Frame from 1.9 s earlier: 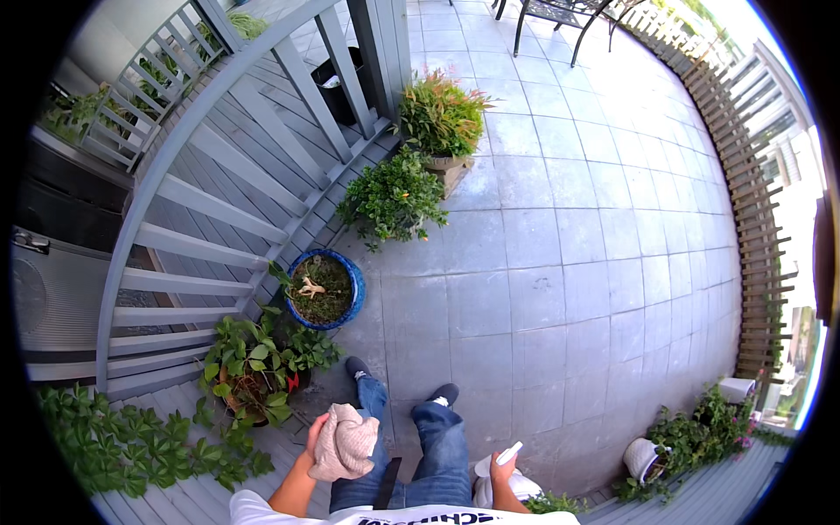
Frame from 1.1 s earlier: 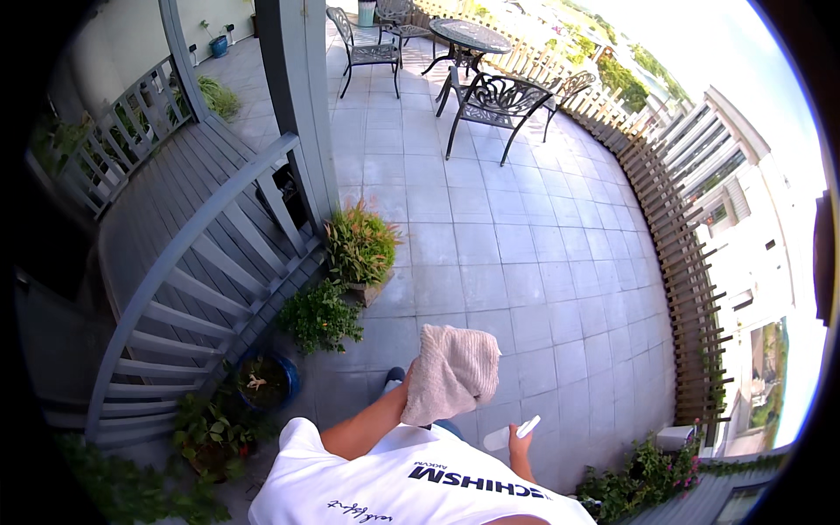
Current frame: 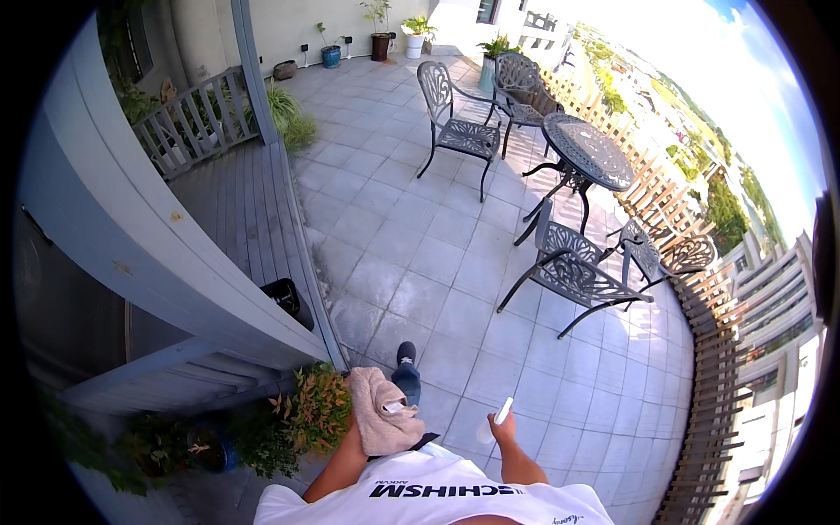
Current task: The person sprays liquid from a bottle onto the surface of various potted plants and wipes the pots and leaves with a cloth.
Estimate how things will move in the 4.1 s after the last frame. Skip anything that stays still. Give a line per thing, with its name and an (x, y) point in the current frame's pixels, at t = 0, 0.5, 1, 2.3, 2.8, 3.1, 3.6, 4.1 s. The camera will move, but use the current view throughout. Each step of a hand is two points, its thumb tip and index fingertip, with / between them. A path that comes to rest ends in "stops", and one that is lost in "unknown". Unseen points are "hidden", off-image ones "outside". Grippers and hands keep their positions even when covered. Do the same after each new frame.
beige cloth: (383, 412) (386, 194) (376, 93) (395, 51) (404, 41) (428, 30) (453, 40) (472, 57)
white spray bottle: (497, 419) (489, 307) (459, 221) (413, 65) (431, 55) (447, 47) (475, 52) (488, 54)
left hand: (400, 401)/(387, 390) (416, 199)/(402, 185) (395, 96)/(387, 91) (396, 47)/(399, 48) (401, 37)/(402, 39) (429, 28)/(431, 31) (457, 40)/(455, 40) (477, 57)/(477, 60)
right hand: (488, 417)/(504, 412) (480, 307)/(494, 301) (450, 221)/(463, 220) (411, 63)/(415, 62) (431, 55)/(435, 54) (448, 47)/(451, 46) (474, 52)/(476, 52) (488, 54)/(489, 54)

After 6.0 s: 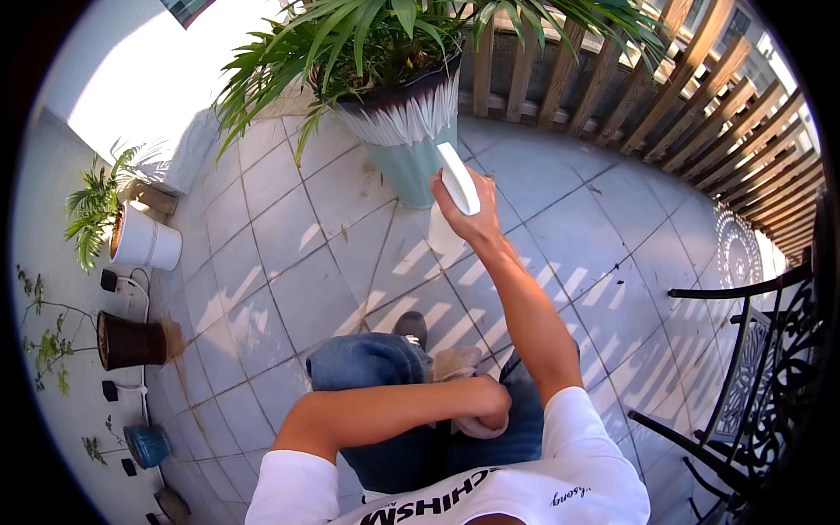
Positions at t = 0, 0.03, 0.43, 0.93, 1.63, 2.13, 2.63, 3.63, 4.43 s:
beige cloth: (462, 374) (460, 374) (465, 380) (461, 385) (497, 403) (445, 285) (468, 231) (485, 59) (465, 188)
white spray bottle: (454, 192) (439, 198) (377, 223) (448, 266) (534, 270) (546, 284) (534, 292) stops
left hand: (494, 424)/(485, 418) (493, 423)/(483, 417) (492, 428)/(490, 425) (497, 427)/(487, 422) (524, 375)/(523, 379) (386, 271)/(430, 260) (461, 161)/(457, 152) (302, 76)/(308, 74) (312, 74)/(316, 67)
right hand: (434, 181)/(445, 182) (420, 184)/(434, 186) (357, 217)/(370, 218) (438, 259)/(446, 261) (519, 265)/(532, 253) (541, 300)/(550, 280) (507, 218)/(469, 201) (475, 61)/(464, 56) (458, 176)/(458, 175)

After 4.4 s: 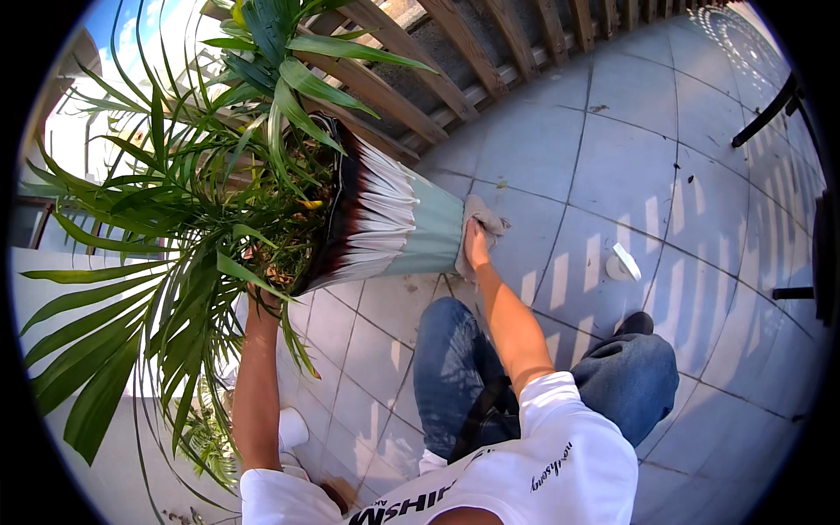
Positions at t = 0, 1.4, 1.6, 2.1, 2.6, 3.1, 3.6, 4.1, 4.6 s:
beige cloth: (479, 226) (390, 198) (382, 160) (455, 232) (474, 242) (447, 268) (409, 304) (351, 265) (359, 269)
left hand: (265, 268)/(263, 257) (253, 271)/(257, 265) (255, 273)/(260, 267) (259, 275)/(264, 269) (265, 257)/(273, 250) (272, 261)/(283, 249) (421, 319)/(412, 304) (351, 271)/(350, 253) (292, 249)/(293, 237)
right hand: (464, 222)/(463, 218) (346, 203)/(349, 191) (358, 187)/(359, 171) (439, 238)/(443, 229) (462, 232)/(455, 232) (360, 197)/(341, 208) (395, 199)/(383, 214) (394, 239)/(404, 234) (416, 155)/(422, 144)

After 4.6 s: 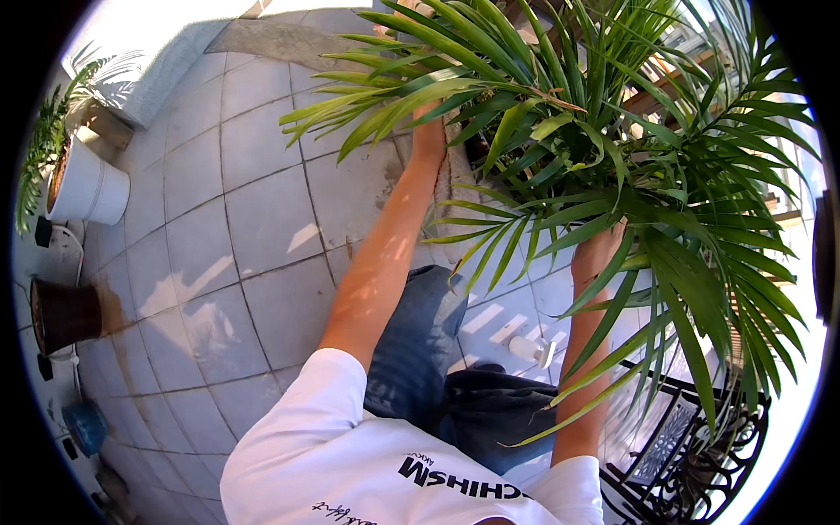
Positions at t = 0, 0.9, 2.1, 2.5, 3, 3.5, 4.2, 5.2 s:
beige cloth: (446, 172) (441, 187) (453, 229) (454, 215) (525, 246) (536, 219) (492, 235) (515, 218)
left hand: (448, 91)/(454, 83) (449, 172)/(454, 160) (449, 177)/(462, 173) (456, 194)/(476, 197) (485, 195)/(507, 201) (480, 214)/(491, 220) (460, 280)/(466, 275) (430, 253)/(428, 243)
right hand: (596, 207)/(596, 202) (621, 209)/(615, 196) (612, 199)/(601, 188) (612, 203)/(599, 187) (535, 262)/(524, 252) (575, 208)/(573, 188) (539, 203)/(530, 187) (535, 201)/(534, 190)

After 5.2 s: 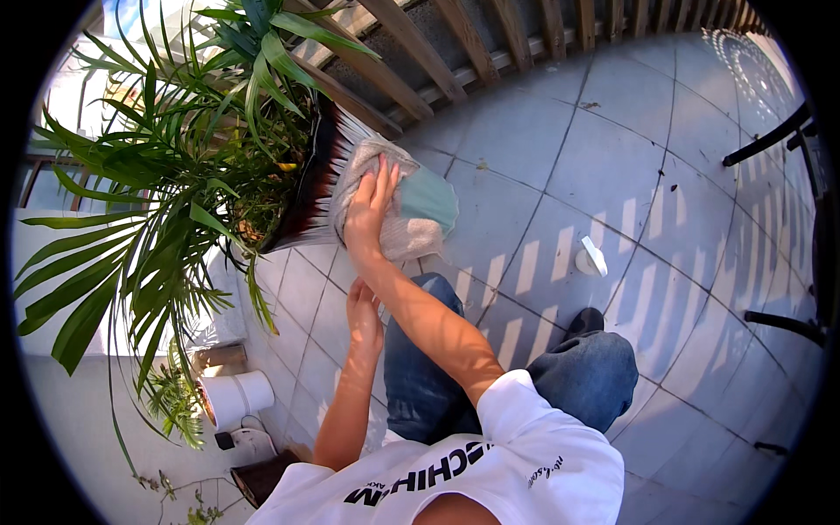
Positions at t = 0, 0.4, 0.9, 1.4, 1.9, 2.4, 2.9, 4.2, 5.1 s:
beige cloth: (387, 199) (409, 197) (393, 201) (404, 205) (333, 233) (399, 211) (416, 223) (381, 261) (461, 332)
left hand: (368, 283)/(372, 275) (373, 301)/(382, 292) (366, 322)/(375, 312) (375, 316)/(385, 307) (358, 313)/(366, 304) (370, 309)/(379, 301) (394, 300)/(402, 289) (355, 259)/(371, 241) (438, 315)/(454, 314)
right hand: (374, 177)/(384, 161) (408, 173)/(405, 161) (382, 181)/(387, 165) (399, 186)/(404, 170) (311, 231)/(330, 197) (396, 204)/(405, 184) (405, 207)/(410, 187) (409, 244)/(416, 217) (577, 262)/(586, 263)

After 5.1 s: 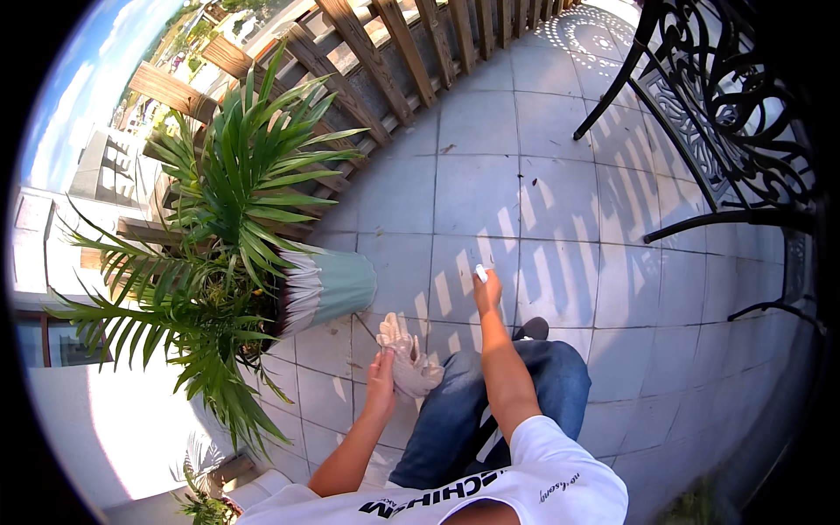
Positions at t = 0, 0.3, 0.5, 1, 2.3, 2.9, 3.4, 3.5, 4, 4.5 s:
beige cloth: (408, 357) (393, 424) (362, 485) outside outside outside outside outside outside outside
white spray bottle: (482, 276) (480, 368) (458, 441) outside outside outside outside outside outside outside
left hand: (388, 353)/(398, 348) (390, 446)/(386, 433) (345, 482)/(347, 472) outside outside outside outside outside (289, 521)/(293, 520) outside/(304, 522)
right hand: (474, 275)/(482, 272) (472, 368)/(485, 361) (450, 444)/(465, 433) outside outside outside outside outside outside outside

